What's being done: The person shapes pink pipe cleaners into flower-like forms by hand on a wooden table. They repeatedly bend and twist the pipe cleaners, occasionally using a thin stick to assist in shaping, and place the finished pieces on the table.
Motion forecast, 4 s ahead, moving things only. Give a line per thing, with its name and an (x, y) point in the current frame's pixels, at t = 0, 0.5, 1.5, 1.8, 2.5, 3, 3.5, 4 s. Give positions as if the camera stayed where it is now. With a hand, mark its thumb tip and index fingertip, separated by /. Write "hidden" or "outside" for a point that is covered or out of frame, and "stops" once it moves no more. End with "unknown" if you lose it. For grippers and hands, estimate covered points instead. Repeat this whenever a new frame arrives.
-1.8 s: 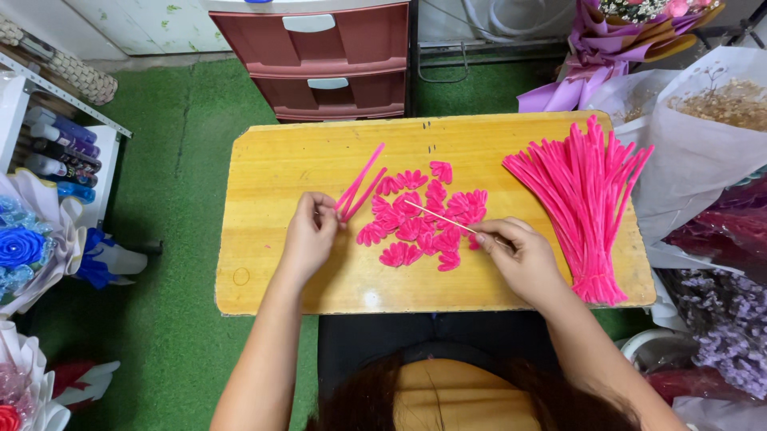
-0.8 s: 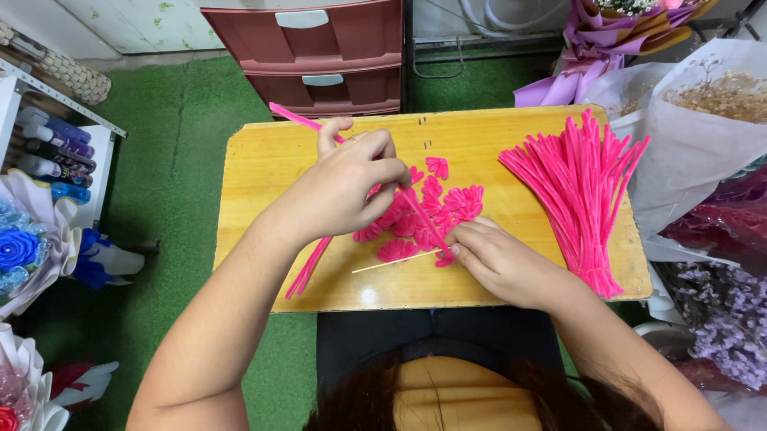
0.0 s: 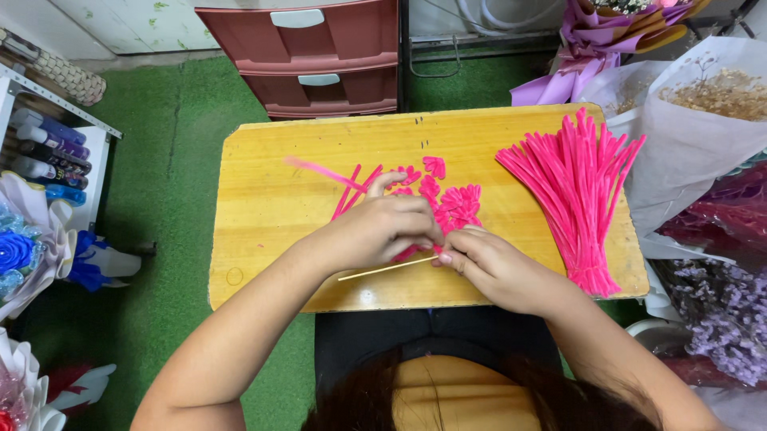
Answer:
thin wooden stick: (393, 267) (390, 271) (409, 212) (409, 208) (404, 244) (404, 240) (406, 235) (393, 276)
pink pipe cleaner: (364, 190) (375, 178) (447, 231) (421, 251) (342, 304) (300, 368) (451, 244) (433, 260)
left hand: (432, 249)/(433, 241) (430, 246)/(435, 246) (445, 236)/(442, 231) (442, 249)/(442, 239) (442, 253)/(446, 253) (428, 266)/(426, 262) (446, 259)/(453, 255) (424, 252)/(426, 252)
right hand: (440, 253)/(447, 267) (442, 256)/(453, 271) (463, 224)/(462, 230) (461, 221)/(460, 227) (459, 244)/(448, 248) (455, 245)/(449, 244) (470, 243)/(460, 246) (453, 263)/(449, 271)

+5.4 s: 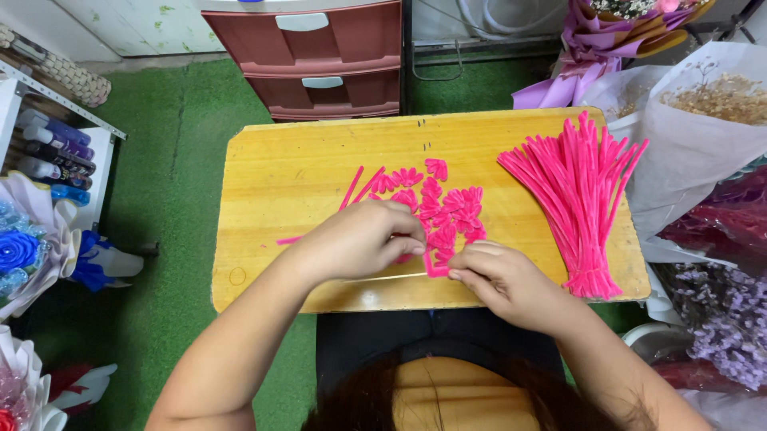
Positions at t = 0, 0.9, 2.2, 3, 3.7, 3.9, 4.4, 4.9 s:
thin wooden stick: (398, 277) (420, 236) (421, 241) (421, 241) (422, 243) (416, 260) (426, 237) (427, 241)
pink pipe cleaner: (429, 261) (450, 242) (442, 245) (440, 244) (438, 246) (429, 260) (439, 242) (439, 242)
left hand: (419, 248)/(421, 248) (437, 256)/(440, 264) (428, 262)/(432, 271) (426, 278)/(428, 283) (423, 277)/(421, 282) (415, 234)/(414, 237) (423, 270)/(427, 270) (420, 263)/(426, 270)
right hand: (454, 269)/(448, 275) (478, 243)/(471, 244) (479, 247)/(469, 250) (474, 243)/(465, 245) (477, 244)/(469, 247) (469, 258)/(458, 262) (479, 243)/(470, 242) (485, 241)/(472, 244)

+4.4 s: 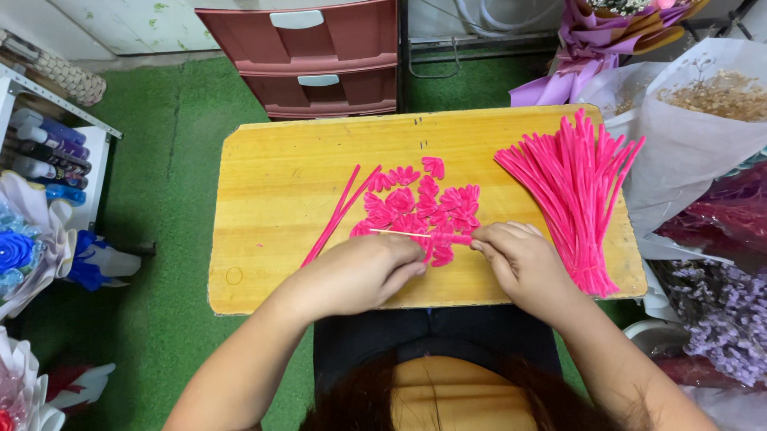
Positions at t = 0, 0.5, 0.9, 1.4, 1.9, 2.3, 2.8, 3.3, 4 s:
thin wooden stick: (423, 236) (425, 240) (408, 271) (427, 242) (432, 229) (420, 251) (423, 245) (436, 224) (439, 218)
pink pipe cleaner: (436, 241) (437, 240) (423, 268) (435, 242) (442, 231) (430, 251) (432, 246) (444, 226) (444, 219)
left hand: (421, 269)/(425, 269) (418, 262)/(423, 269) (409, 238)/(404, 242) (414, 256)/(418, 252) (422, 265)/(426, 275) (402, 227)/(407, 233) (407, 228)/(412, 228) (411, 255)/(413, 256) (415, 249)/(416, 250)
right hand: (476, 242)/(468, 241) (482, 239)/(470, 242) (467, 262)/(455, 267) (478, 244)/(470, 244) (490, 236)/(476, 235) (479, 249)/(466, 255) (477, 246)/(466, 250) (486, 234)/(475, 234) (487, 230)/(478, 228)

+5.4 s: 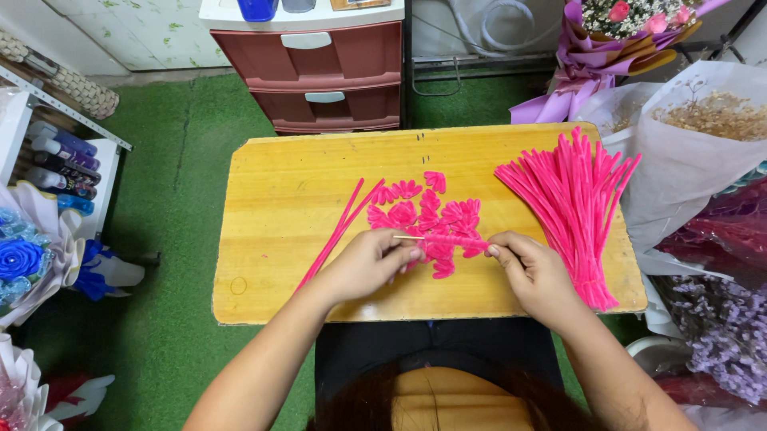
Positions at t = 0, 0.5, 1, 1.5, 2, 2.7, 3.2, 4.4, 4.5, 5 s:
thin wooden stick: (445, 239) (437, 241) (435, 256) (447, 241) (453, 231) (439, 260) (445, 238) (434, 264) (434, 260) (437, 245)
pink pipe cleaner: (448, 241) (444, 244) (441, 257) (453, 243) (459, 234) (447, 260) (452, 239) (440, 265) (439, 261) (443, 246)
left hand: (414, 253)/(418, 257) (403, 255)/(404, 251) (404, 252)/(402, 250) (418, 243)/(420, 246) (425, 248)/(421, 252) (413, 244)/(412, 243) (410, 233)/(415, 241) (407, 248)/(408, 248) (403, 244)/(405, 245) (398, 237)/(402, 235)
right hand: (494, 247)/(484, 249) (488, 254)/(477, 255) (487, 266)/(477, 267) (500, 251)/(487, 255) (505, 244)/(495, 245) (494, 263)/(481, 268) (493, 251)/(482, 254) (487, 268)/(473, 275) (485, 265)/(472, 272) (484, 252)/(471, 257)

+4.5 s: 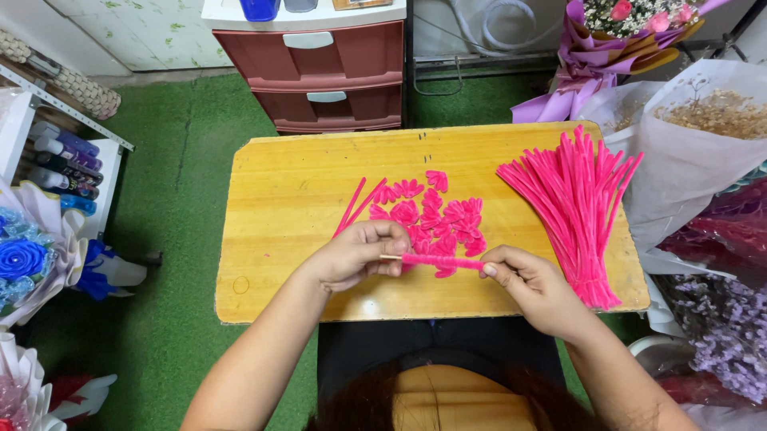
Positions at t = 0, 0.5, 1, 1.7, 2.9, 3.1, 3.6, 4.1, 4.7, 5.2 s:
thin wooden stick: (436, 260) (439, 245) (441, 242) (440, 251) (438, 262) (437, 262) (433, 263) (436, 261) (458, 262) (476, 262)
pink pipe cleaner: (441, 261) (445, 246) (446, 244) (446, 253) (450, 261) (449, 261) (445, 264) (443, 262) (435, 261) (441, 263)
left hand: (405, 245)/(407, 245) (400, 237)/(403, 235) (401, 248)/(404, 239) (380, 240)/(379, 229) (411, 274)/(412, 251) (408, 269)/(408, 252) (404, 259)/(403, 238) (406, 263)/(407, 248) (409, 262)/(405, 262) (431, 263)/(427, 265)
right hand: (487, 264)/(474, 272) (486, 252)/(473, 256) (483, 256)/(473, 260) (493, 265)/(479, 271) (496, 265)/(483, 271) (497, 265)/(485, 270) (490, 272)/(484, 270) (486, 268)/(481, 265) (467, 264)/(466, 264) (455, 266)/(453, 266)

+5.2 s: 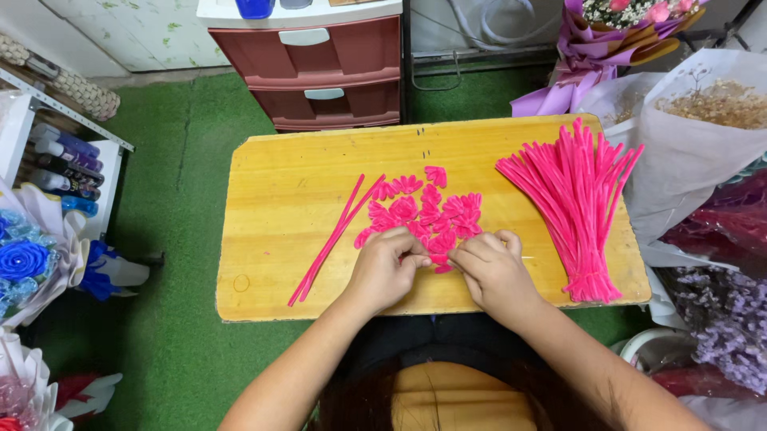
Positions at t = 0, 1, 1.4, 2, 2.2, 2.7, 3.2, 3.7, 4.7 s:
thin wooden stick: (472, 257) (482, 249) (485, 246) (422, 267) (408, 275) (415, 268) (415, 268) (415, 268) hidden
pink pipe cleaner: (439, 259) (452, 250) (419, 246) (374, 241) (381, 245) (415, 240) (432, 246) (435, 252) (443, 254)
left hand: (429, 259)/(425, 261) (454, 254)/(450, 242) (388, 245)/(385, 250) (369, 244)/(374, 224) (385, 250)/(386, 227) (412, 245)/(413, 229) (416, 247)/(419, 239) (417, 252)/(415, 247) (420, 258)/(418, 252)
right hand: (453, 262)/(451, 262) (460, 250)/(457, 244) (504, 249)/(501, 248) (449, 269)/(441, 264) (432, 275)/(428, 271) (428, 243)/(421, 226) (428, 249)/(426, 236) (429, 258)/(427, 243) (428, 265)/(430, 245)

